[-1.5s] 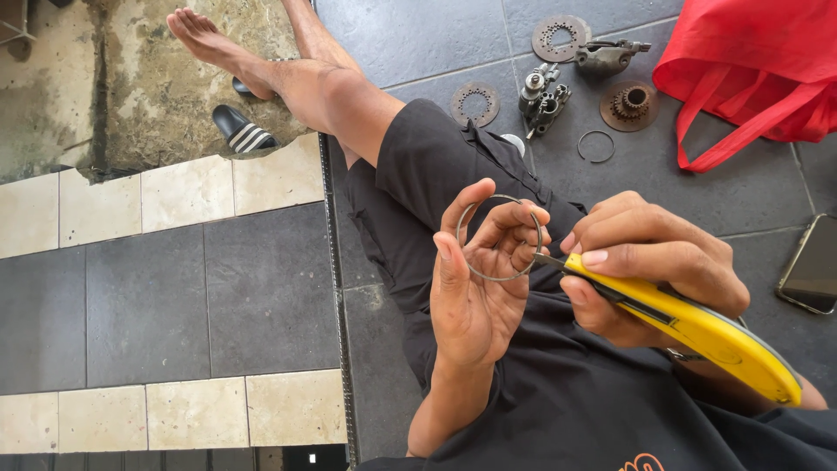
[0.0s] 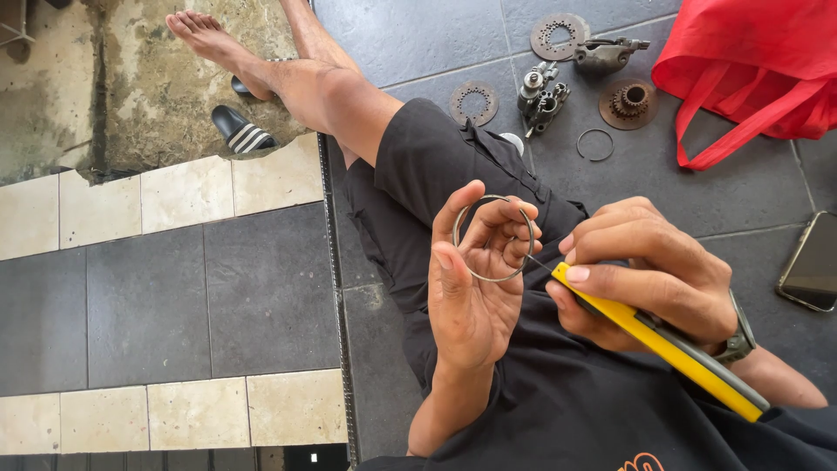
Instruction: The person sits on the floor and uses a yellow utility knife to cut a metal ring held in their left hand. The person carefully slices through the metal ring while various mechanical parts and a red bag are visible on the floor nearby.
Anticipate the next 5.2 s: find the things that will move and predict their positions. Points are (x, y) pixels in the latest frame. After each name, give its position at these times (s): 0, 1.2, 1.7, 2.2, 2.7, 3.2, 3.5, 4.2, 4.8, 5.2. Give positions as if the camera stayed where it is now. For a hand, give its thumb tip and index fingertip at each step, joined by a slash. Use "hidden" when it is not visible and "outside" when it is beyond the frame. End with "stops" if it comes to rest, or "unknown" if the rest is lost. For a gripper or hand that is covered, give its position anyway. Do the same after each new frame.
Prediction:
thin metal ring: (493, 238) (486, 244) (484, 245) (484, 246) (486, 253) (492, 254) (488, 253) (479, 248) (480, 252) (483, 256)
yellow and grey utility knife: (658, 339) (624, 351) (620, 357) (625, 360) (632, 364) (638, 360) (652, 348) (647, 344) (640, 348) (637, 351)
left hand: (442, 249)/(479, 190) (431, 260)/(469, 197) (432, 264)/(465, 199) (438, 275)/(461, 203) (440, 284)/(458, 214) (452, 293)/(465, 223) (452, 295)/(448, 217) (434, 283)/(444, 219) (440, 289)/(442, 227) (449, 297)/(446, 231)
right hand: (553, 294)/(573, 279) (544, 311)/(559, 293) (542, 323)/(556, 299) (541, 323)/(559, 302) (545, 323)/(564, 306) (549, 318)/(568, 304) (551, 324)/(574, 302) (563, 331)/(574, 297) (554, 328)/(568, 299) (555, 333)/(569, 304)

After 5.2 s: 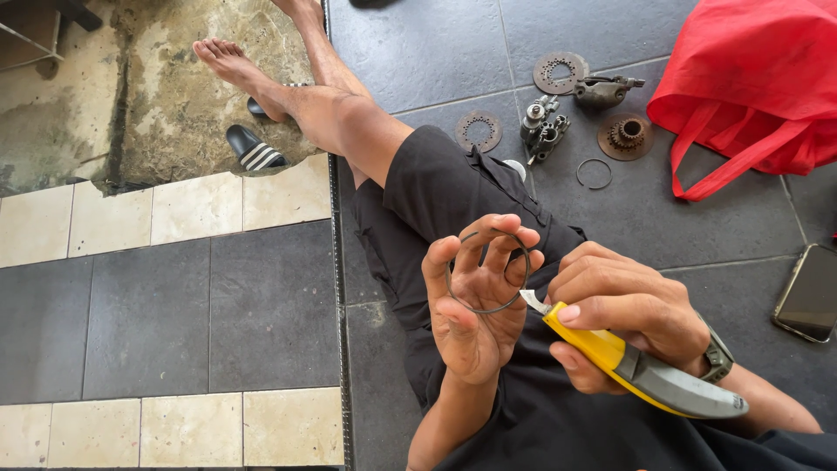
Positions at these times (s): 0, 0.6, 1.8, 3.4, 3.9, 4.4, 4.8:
thin metal ring: (488, 271) (488, 272) (487, 275) (427, 272) (470, 242) (502, 245) (456, 281)
yellow and grey utility knife: (630, 362) (628, 363) (627, 364) (553, 215) (575, 222) (600, 230) (577, 358)
left hand: (455, 308)/(455, 247) (463, 312)/(456, 251) (457, 314)/(455, 257) (410, 313)/(384, 253) (450, 279)/(436, 220) (477, 281)/(464, 222) (435, 321)/(427, 266)
right hand: (554, 345)/(568, 317) (553, 344)/(569, 317) (551, 344)/(569, 316) (548, 239)/(543, 219) unknown

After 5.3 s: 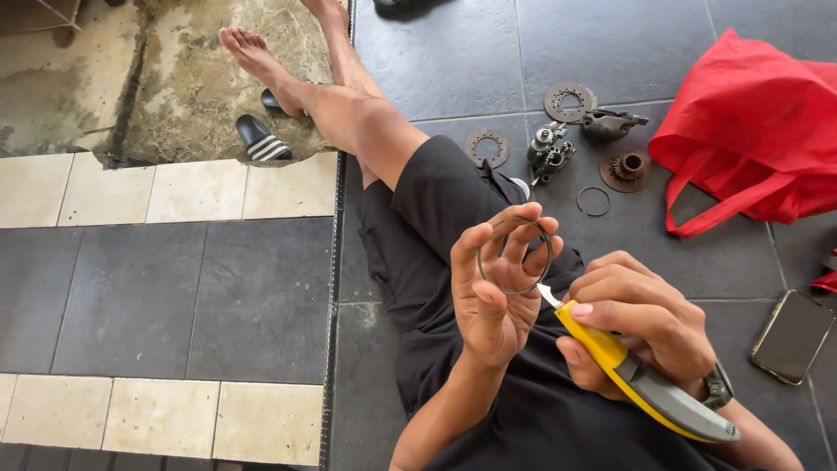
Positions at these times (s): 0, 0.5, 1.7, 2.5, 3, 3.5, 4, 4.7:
thin metal ring: (514, 255) (524, 259) (532, 268) stops
yellow and grey utility knife: (632, 370) (644, 368) (660, 370) (658, 363) (658, 366) (657, 368) (652, 370) (655, 360)
left hand: (483, 288)/(488, 235) (493, 292)/(498, 238) (499, 301)/(509, 245) (498, 302)/(509, 243) (497, 303)/(508, 245) stops
right hand: (565, 337)/(582, 314) (578, 329)/(598, 308) (590, 331)/(611, 309) (590, 326)/(611, 304) (585, 330)/(606, 308) (586, 335)/(604, 310) (581, 333)/(602, 312) (587, 321)/(611, 301)

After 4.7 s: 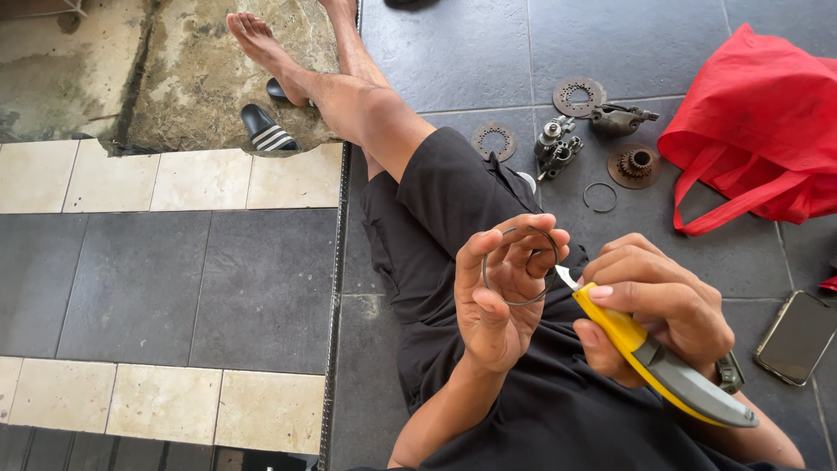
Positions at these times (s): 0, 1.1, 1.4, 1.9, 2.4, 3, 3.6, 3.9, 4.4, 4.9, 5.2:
yellow and grey utility knife: (650, 352) (649, 354) (649, 354) (650, 352) (644, 355) (674, 355) (670, 339) (669, 342) stops
right hand: (581, 315)/(605, 294) (582, 317)/(606, 296) (582, 318)/(604, 297) (583, 318)/(607, 297) (577, 323)/(599, 298) (611, 327)/(639, 293) (605, 322)/(616, 287) (601, 319)/(608, 290) stops

